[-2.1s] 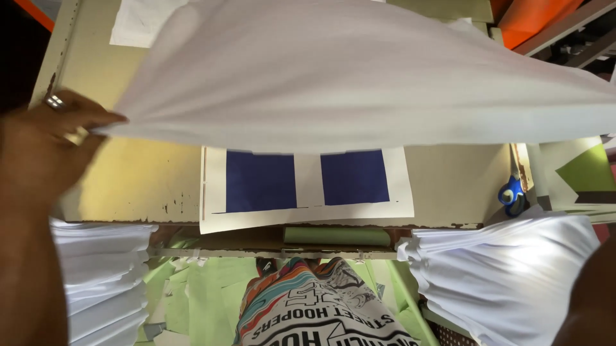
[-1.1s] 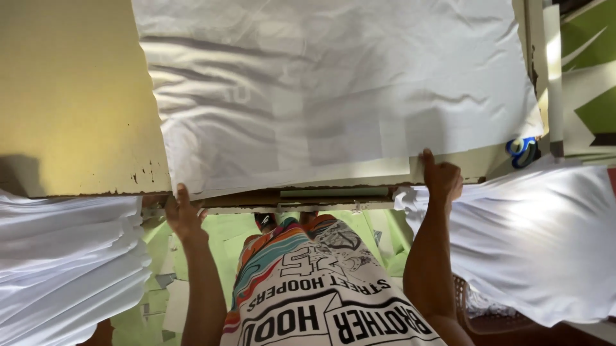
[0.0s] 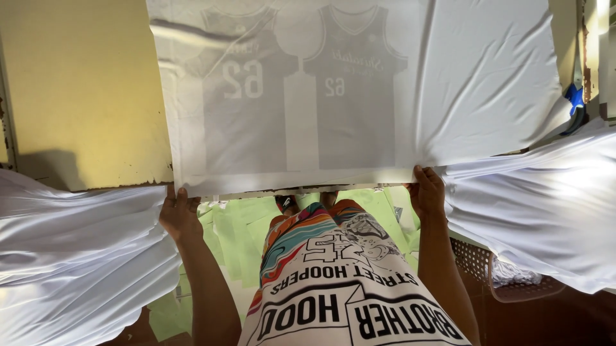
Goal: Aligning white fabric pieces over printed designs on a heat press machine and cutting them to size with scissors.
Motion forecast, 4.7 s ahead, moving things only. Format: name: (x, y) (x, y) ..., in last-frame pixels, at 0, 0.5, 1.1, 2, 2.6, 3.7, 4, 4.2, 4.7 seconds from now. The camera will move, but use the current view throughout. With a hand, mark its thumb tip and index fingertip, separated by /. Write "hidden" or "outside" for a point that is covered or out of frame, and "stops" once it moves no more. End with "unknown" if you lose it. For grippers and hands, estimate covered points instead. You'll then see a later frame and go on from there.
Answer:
large white fabric piece: (351, 86) (349, 86) (352, 75) (354, 70) (362, 55) (313, 67) (311, 70) (311, 67) (306, 61)
transfer paper with number 62 jerseys: (298, 91) (292, 87) (288, 88) (289, 87) (294, 71) (290, 69) (289, 72) (283, 67) (282, 57)
left hand: (180, 189)/(171, 187) (185, 197)/(180, 193) (192, 198)/(188, 198) (200, 196)/(197, 198) (167, 162)/(166, 166) outside outside outside (146, 34)/(135, 3)
right hand: (419, 166)/(416, 173) (419, 167)/(418, 179) (423, 170)/(422, 173) (430, 162)/(433, 171) (436, 160)/(440, 170) (412, 160)/(410, 171) (416, 160)/(416, 173) (332, 170)/(348, 172) (222, 175)/(225, 154)

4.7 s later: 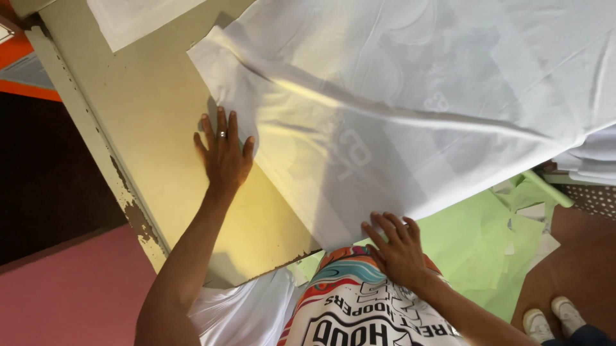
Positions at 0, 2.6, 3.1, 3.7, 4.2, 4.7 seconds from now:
large white fabric piece: (404, 96) (445, 105) (445, 105) (445, 105) (436, 120) (456, 129)
transfer paper with number 62 jerseys: (375, 101) (369, 149) stops
red-and-white-handled scissors: hidden hidden outside outside (611, 225) (600, 199)
left hand: (251, 138)/(233, 114) (498, 278)/(497, 270) outside (604, 191)/(583, 173) (528, 152)/(511, 160) (535, 156)/(526, 175)

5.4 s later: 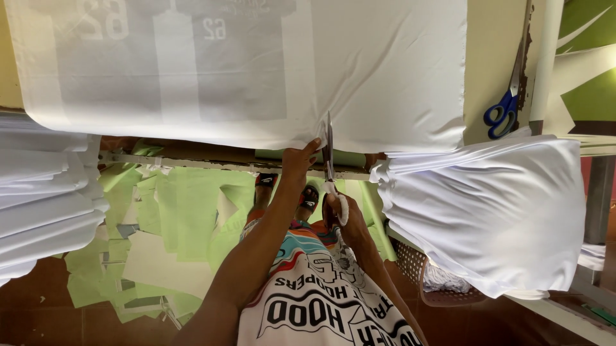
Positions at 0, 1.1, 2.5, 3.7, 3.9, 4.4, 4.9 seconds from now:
large white fabric piece: (245, 62) (233, 54) (218, 28) (237, 22) (239, 16) (242, 29) (248, 28)
red-and-white-handled scissors: (329, 175) (314, 125) (283, 16) outside outside outside outside
left hand: (319, 142)/(317, 154) (319, 141)/(303, 160) (318, 150)/(303, 167) (317, 155)/(310, 164) (317, 146)/(301, 167) (319, 145)/(302, 156) (319, 146)/(293, 159)
right hand: (324, 202)/(325, 220) (322, 152)/(328, 171) (311, 46)/(316, 81) outside outside outside outside

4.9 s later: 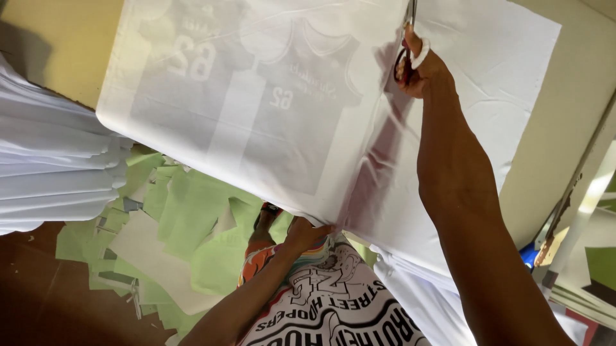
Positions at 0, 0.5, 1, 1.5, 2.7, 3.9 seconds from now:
large white fabric piece: (313, 101) (312, 93) (259, 68) (259, 68) (269, 30) (263, 22)
transfer paper with number 62 jerseys: (250, 86) (250, 86) (250, 86) (250, 86) (232, 15) (391, 94)
red-and-white-handled scissors: (409, 34) (429, 5) (474, 69) (527, 156) (491, 149) (571, 201)
white fabric offcut strip: hidden hidden (480, 136) (493, 169) (471, 134) (514, 197)
left hand: (336, 229)/(308, 233) (337, 229)/(326, 212) (327, 260)/(327, 252) (300, 255)/(305, 245) (169, 69)/(151, 32) (392, 254)/(394, 254)
right hand: (409, 20)/(406, 62) outside/(412, 31) (446, 80)/(456, 88) (500, 175)/(506, 171) (271, 107)/(279, 91) (523, 194)/(539, 207)

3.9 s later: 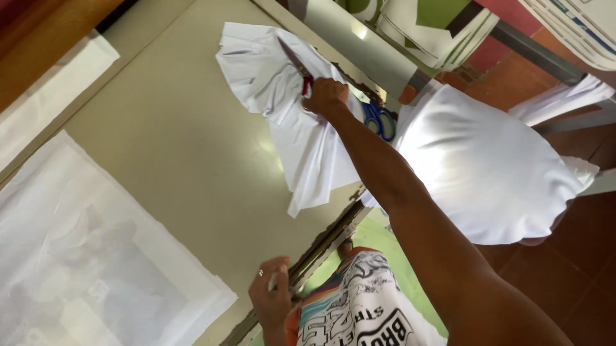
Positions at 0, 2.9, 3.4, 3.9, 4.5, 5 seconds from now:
large white fabric piece: (91, 259) (91, 259) (91, 259) (91, 259) (126, 246) (113, 239)
transfer paper with number 62 jerseys: (87, 269) hidden hidden hidden outside (0, 345)
left hand: (279, 269)/(285, 262) outside outside (412, 273)/(401, 265) (132, 342)/outside (122, 341)/(94, 344)

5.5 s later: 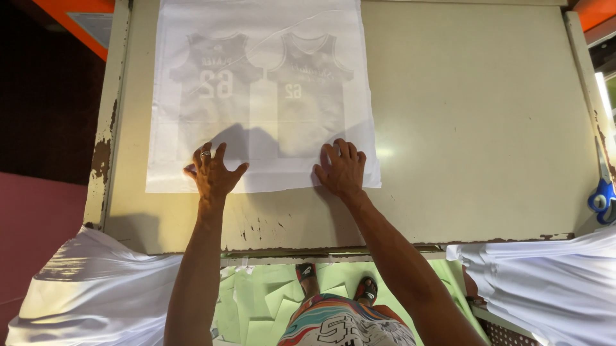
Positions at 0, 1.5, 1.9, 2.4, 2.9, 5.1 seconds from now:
large white fabric piece: (262, 91) hidden hidden hidden (244, 85) (244, 85)
transfer paper with number 62 jerseys: (262, 94) hidden hidden hidden hidden (278, 110)
left hand: (248, 164)/(225, 145) (480, 218)/(458, 192) (486, 219)/(463, 193) (485, 218)/(470, 192) (486, 217)/(465, 192) (545, 169)/(581, 189)
right hand: (318, 165)/(326, 150) outside outside outside outside outside

